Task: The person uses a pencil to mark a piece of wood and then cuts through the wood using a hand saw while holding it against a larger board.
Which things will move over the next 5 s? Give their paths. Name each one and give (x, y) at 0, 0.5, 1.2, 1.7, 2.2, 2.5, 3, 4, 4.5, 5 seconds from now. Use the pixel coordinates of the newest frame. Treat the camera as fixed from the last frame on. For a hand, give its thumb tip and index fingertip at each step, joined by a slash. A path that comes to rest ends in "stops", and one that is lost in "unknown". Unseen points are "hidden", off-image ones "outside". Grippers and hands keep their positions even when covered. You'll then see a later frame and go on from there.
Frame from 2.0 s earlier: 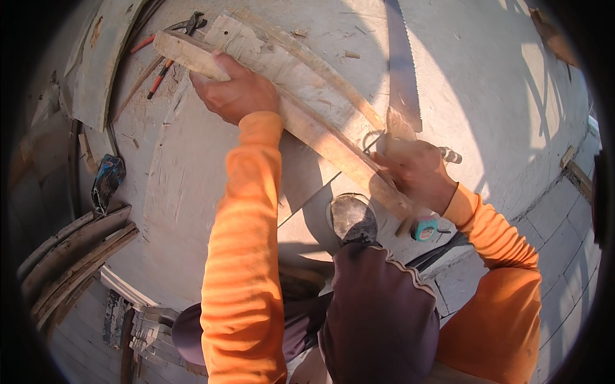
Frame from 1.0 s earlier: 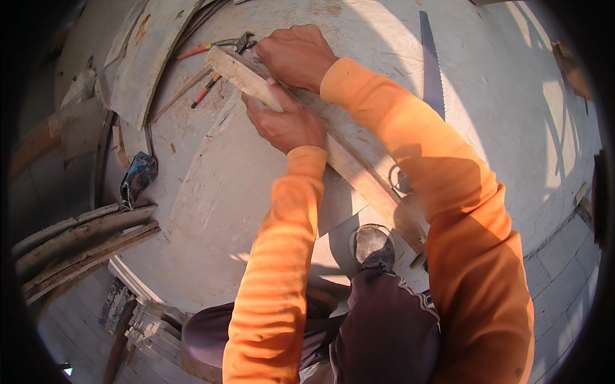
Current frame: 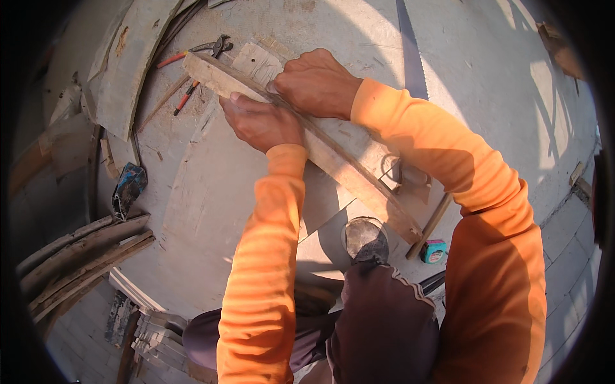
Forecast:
long wooden batten: (312, 142) (313, 143) (308, 147) (324, 163) (316, 206) outside (494, 172) (471, 262) stops
small pencil: hidden hidden (392, 185) (389, 171) (455, 225) hidden hidden hidden hidden hidden
left hand: (235, 95)/(230, 93) (236, 91)/(232, 93) (236, 91)/(228, 89) (238, 90)/(229, 91) (243, 88)/(224, 89) (347, 125)/(328, 105) (319, 109)/(305, 102) (223, 159)/(191, 147) stops
right hand: (289, 93)/(292, 91) (240, 62)/(248, 60) (408, 191)/(394, 179) (399, 189)/(384, 174) (459, 229)/(457, 225) (450, 235)/(463, 207) (461, 223)/(482, 213) (313, 100)/(302, 83) (299, 91)/(303, 87) (286, 188)/(284, 178)

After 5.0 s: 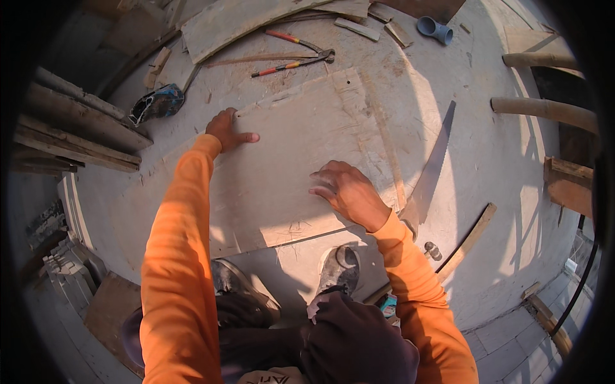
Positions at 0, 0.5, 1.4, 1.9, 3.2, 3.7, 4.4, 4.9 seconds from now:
large plywood board: (261, 178) (259, 179) (249, 178) (259, 173) (209, 194) (161, 202) (200, 136) (208, 97)
short flat wood block: hidden hidden hidden hidden hidden hidden (350, 184) (320, 158)
left hand: (256, 140)/(233, 113) (257, 140)/(232, 110) (258, 139)/(234, 113) (254, 139)/(232, 112) (242, 143)/(212, 109) (195, 148)/(145, 112) (196, 114)/(150, 86) (175, 93)/(133, 76)
right hand: (317, 185)/(318, 177) (349, 115)/(353, 112) (351, 126)/(356, 124) (351, 200)/(353, 198) (390, 151)/(393, 138) (394, 123)/(394, 112) (415, 151)/(418, 148) (310, 178)/(333, 155)

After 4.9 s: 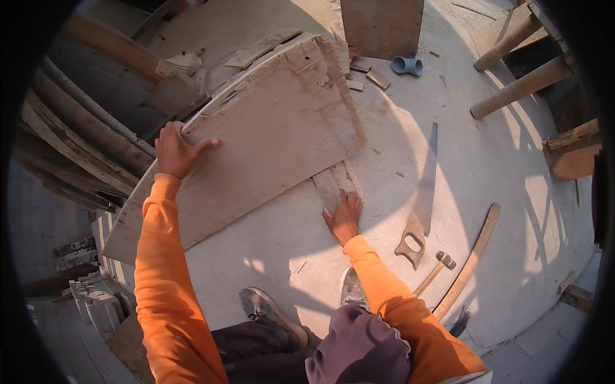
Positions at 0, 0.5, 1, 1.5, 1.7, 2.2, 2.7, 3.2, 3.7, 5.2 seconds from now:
large plywood board: (240, 149) (236, 158) (235, 166) (227, 168) (229, 165) (227, 171) (220, 174) (224, 171) (225, 167) (232, 165)
hand saw with wooden handle: (424, 202) (424, 202) (429, 197) (412, 143) (354, 104) (352, 122) (350, 120) (339, 125) (333, 138) (333, 132)
short flat wood block: (329, 192) (321, 202) stops
left hand: (217, 145)/(185, 130) (215, 146)/(184, 126) (226, 150)/(207, 112) (225, 143)/(210, 107) (231, 146)/(216, 114) (236, 151)/(212, 114) (294, 100)/(271, 70) (286, 98)/(282, 59) stops
right hand: (325, 213)/(342, 191) (319, 216)/(335, 196) (404, 255)/(413, 243) (420, 220)/(411, 227) (379, 187)/(380, 175) (386, 211)/(396, 183) (386, 205)/(392, 180) (369, 201)/(378, 177) (364, 209)/(371, 185) (363, 205)/(370, 180)

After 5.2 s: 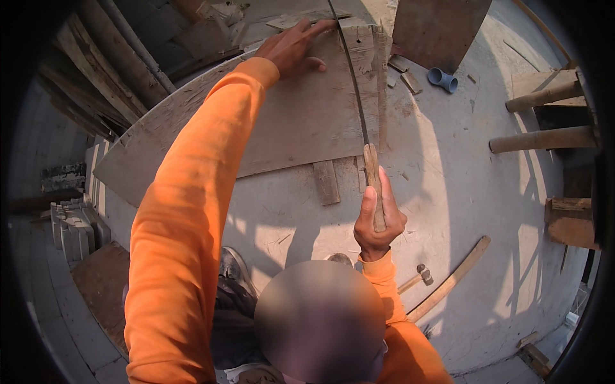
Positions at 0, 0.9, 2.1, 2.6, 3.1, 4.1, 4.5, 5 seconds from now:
hand saw with wooden handle: (360, 110) (361, 126) (361, 119) (360, 112) (357, 125) (362, 124) (359, 126) (360, 134)
left hand: (321, 63)/(332, 25) (320, 64)/(325, 24) (320, 75)/(312, 38) stops
right hand: (368, 190)/(382, 169) (364, 208)/(381, 187) (364, 195)/(379, 175) (363, 186)/(378, 166) (365, 196)/(381, 175) (366, 205)/(381, 184) (366, 204)/(381, 183) (366, 211)/(380, 189)

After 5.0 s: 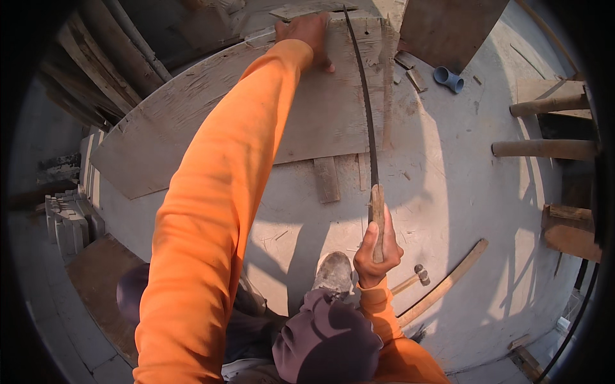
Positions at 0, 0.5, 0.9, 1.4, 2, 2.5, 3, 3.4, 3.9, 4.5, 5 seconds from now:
large plywood board: (247, 106) (247, 105) (244, 109) (243, 111) (244, 139) (247, 134) (241, 118) (240, 116) (241, 115) (231, 118) (235, 119)
hand saw with wooden handle: (371, 134) (371, 138) (367, 104) (376, 127) (390, 89) (387, 81) (370, 60) (366, 48) stops
left hand: (327, 68)/(321, 32) (327, 73)/(321, 34) (328, 70)/(322, 33) (334, 79)/(328, 43) (344, 113)/(345, 83) (342, 104)/(343, 73) (336, 89)/(334, 48) (336, 82)/(331, 40) stops
right hand: (372, 213)/(387, 191) (371, 210)/(387, 191) (374, 185)/(389, 163) (376, 220)/(389, 197) (385, 197)/(402, 175) (383, 187)/(400, 165) (371, 135)/(392, 113) (371, 116)/(384, 115) (367, 105)/(375, 118) stops

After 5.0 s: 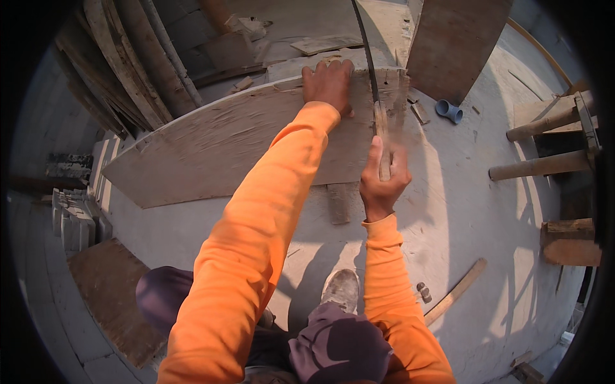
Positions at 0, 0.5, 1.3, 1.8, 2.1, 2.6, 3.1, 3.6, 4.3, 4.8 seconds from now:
right hand: (375, 139)/(381, 148) (374, 140)/(380, 148) (376, 145)/(383, 143) (381, 136)/(385, 137) (380, 135)/(385, 135) (379, 132)/(384, 134) (380, 131)/(383, 134) stops

